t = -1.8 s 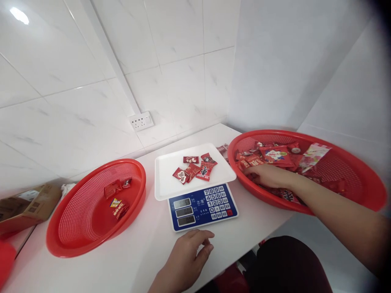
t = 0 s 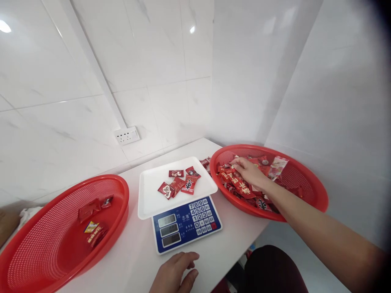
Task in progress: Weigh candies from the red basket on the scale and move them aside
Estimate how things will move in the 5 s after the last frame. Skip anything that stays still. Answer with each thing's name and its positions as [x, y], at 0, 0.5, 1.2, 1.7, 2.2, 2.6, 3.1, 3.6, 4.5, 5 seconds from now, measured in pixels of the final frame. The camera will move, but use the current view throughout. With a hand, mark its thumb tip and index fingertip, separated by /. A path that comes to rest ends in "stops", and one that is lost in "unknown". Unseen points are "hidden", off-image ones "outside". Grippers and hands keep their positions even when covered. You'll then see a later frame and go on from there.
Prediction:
red plastic basket: hidden hidden hidden hidden outside outside [46, 258] [36, 263] stops
red candy with white label: [166, 190] [166, 190] [166, 190] [166, 190] [166, 190] [166, 190] [166, 190] [166, 192] [82, 248] [82, 248]
red patterned candy packet: [177, 186] [177, 186] [177, 186] [177, 186] [177, 186] [177, 186] [177, 186] [177, 186] [178, 185] [151, 193]
left hand: [193, 271]/[199, 259] [193, 276]/[200, 262] [187, 275]/[194, 260] [192, 268]/[199, 255] [79, 247]/[64, 239] [86, 241]/[81, 237] [130, 231]/[131, 220] [165, 194]/[168, 184] [179, 190]/[177, 181] [145, 191]/[142, 188]
right hand: [234, 165]/[229, 164] [231, 166]/[229, 168] [233, 183]/[225, 184] [224, 192]/[225, 191] [223, 194]/[226, 194] stops

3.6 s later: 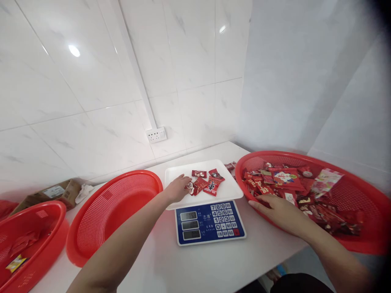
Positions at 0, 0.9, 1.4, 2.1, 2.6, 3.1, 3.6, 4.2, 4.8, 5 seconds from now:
red candy with white label: [190, 188] [131, 212] stops
red patterned candy packet: [200, 185] [202, 183] [177, 186] [137, 190] stops
narrow red candy packet: [199, 173] [199, 173] [199, 173] [201, 172] [204, 167] hidden hidden [145, 199] stops
dark red candy packet: [216, 175] [216, 175] [216, 175] [216, 175] [216, 175] [217, 175] [197, 168] [113, 207] [113, 207] hidden
small red candy: hidden hidden hidden hidden hidden hidden hidden hidden [205, 184] [196, 183]
left hand: [189, 190]/[193, 181] [203, 188]/[201, 180] [173, 183]/[170, 180] [197, 177]/[202, 163] [208, 173]/[206, 168] [218, 177]/[216, 171] [191, 173]/[194, 170] [150, 221]/[153, 207] [174, 213]/[172, 195] [178, 204]/[176, 190]
right hand: [250, 200]/[253, 202] [251, 199]/[253, 203] [251, 199]/[252, 203] [252, 200]/[254, 206] [252, 200]/[253, 204] [252, 200]/[254, 207] [252, 201]/[255, 206] [257, 197]/[253, 196] [232, 181]/[223, 169] [274, 193]/[266, 181]

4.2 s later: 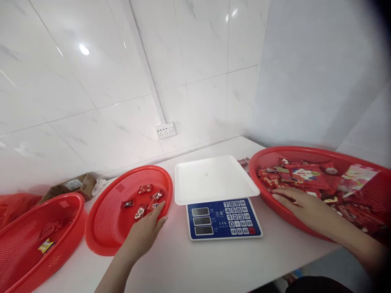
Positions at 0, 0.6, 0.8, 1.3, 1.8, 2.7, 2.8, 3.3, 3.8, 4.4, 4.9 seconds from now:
small red candy: hidden [216, 181] [206, 180] stops
square red candy with black character: hidden hidden hidden hidden hidden [266, 167] [245, 162] [213, 162] stops
left hand: [163, 216]/[164, 202] [187, 209]/[184, 191] [191, 200]/[188, 186] [221, 204]/[218, 193] [205, 198]/[203, 187] [208, 195]/[206, 188] [205, 193]/[203, 185] [185, 183]/[182, 178] [188, 185]/[186, 180] [196, 187]/[192, 183] [195, 188]/[191, 183]
right hand: [275, 195]/[270, 194] [247, 177]/[237, 165] [295, 192]/[286, 178] [323, 223]/[307, 181] [314, 167]/[308, 156] [270, 166]/[262, 158] [252, 162]/[248, 152] [316, 216]/[302, 221] [317, 211]/[304, 208] [314, 218]/[288, 192] [316, 177]/[310, 167]

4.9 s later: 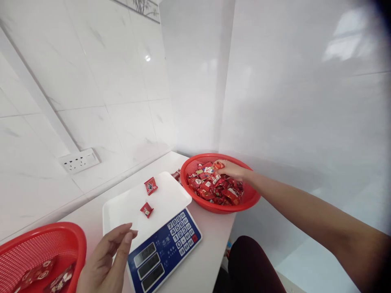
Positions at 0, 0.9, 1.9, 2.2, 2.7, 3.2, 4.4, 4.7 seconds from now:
red candy packet: hidden hidden [174, 184] [157, 188] [134, 204] stops
red candy with white end: hidden hidden [180, 193] [160, 205] [167, 205] stops
left hand: [129, 234]/[125, 227] [130, 233]/[126, 227] [129, 235]/[130, 226] [119, 237]/[120, 228] [111, 238]/[113, 230] [118, 237]/[120, 228] [124, 236]/[121, 228] [125, 236]/[123, 228]
right hand: [216, 175]/[212, 169] [212, 169]/[213, 165] [177, 188]/[171, 184] [154, 195]/[150, 185] [202, 191]/[199, 191] [219, 202]/[212, 190] [221, 178]/[220, 174] [225, 177]/[219, 172]

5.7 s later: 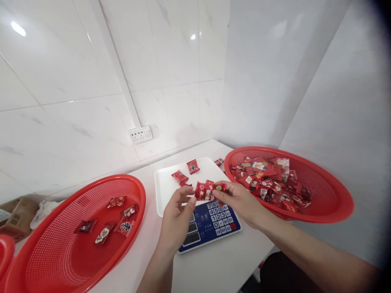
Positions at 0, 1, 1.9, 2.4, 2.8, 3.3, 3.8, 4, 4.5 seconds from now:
small red candy: [184, 182] [184, 182] [184, 182] [186, 181] [187, 180] [189, 179] [192, 178] [193, 177] [197, 176]
long red snack packet: [211, 190] [195, 193] [196, 192] [206, 194] stops
left hand: [195, 196]/[194, 190] [131, 208]/[139, 195] [195, 193]/[194, 185] [176, 185]/[189, 179] [180, 188]/[190, 186] [187, 180]/[187, 178] [217, 183]/[211, 179] [209, 186]/[202, 182] [197, 187]/[194, 189]
right hand: [210, 191]/[208, 192] [259, 198]/[263, 207] [260, 197]/[262, 206] [262, 198]/[263, 210] stops

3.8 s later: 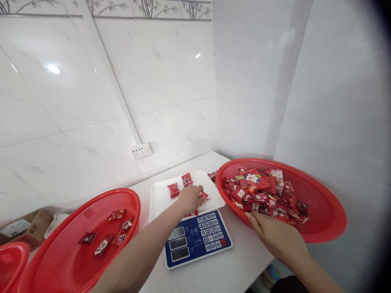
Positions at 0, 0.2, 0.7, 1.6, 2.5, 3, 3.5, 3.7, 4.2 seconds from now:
pink and white snack packet: [277, 178] [277, 178] [277, 178] [276, 175] [239, 176] [220, 204] [218, 221] [216, 224] [196, 199]
left hand: [206, 197]/[202, 192] [197, 200]/[193, 195] [186, 201]/[182, 203] [261, 233]/[256, 215] [236, 198]/[231, 189] [202, 203]/[204, 199] [197, 205]/[201, 198] [194, 204]/[198, 196] [168, 202]/[169, 196]
right hand: [248, 214]/[252, 226] [249, 214]/[252, 225] [249, 213]/[252, 224] [277, 184]/[277, 182] [238, 179]/[237, 177] [226, 192]/[227, 199] [224, 218]/[231, 234] [221, 222]/[228, 238] [201, 198]/[210, 211]

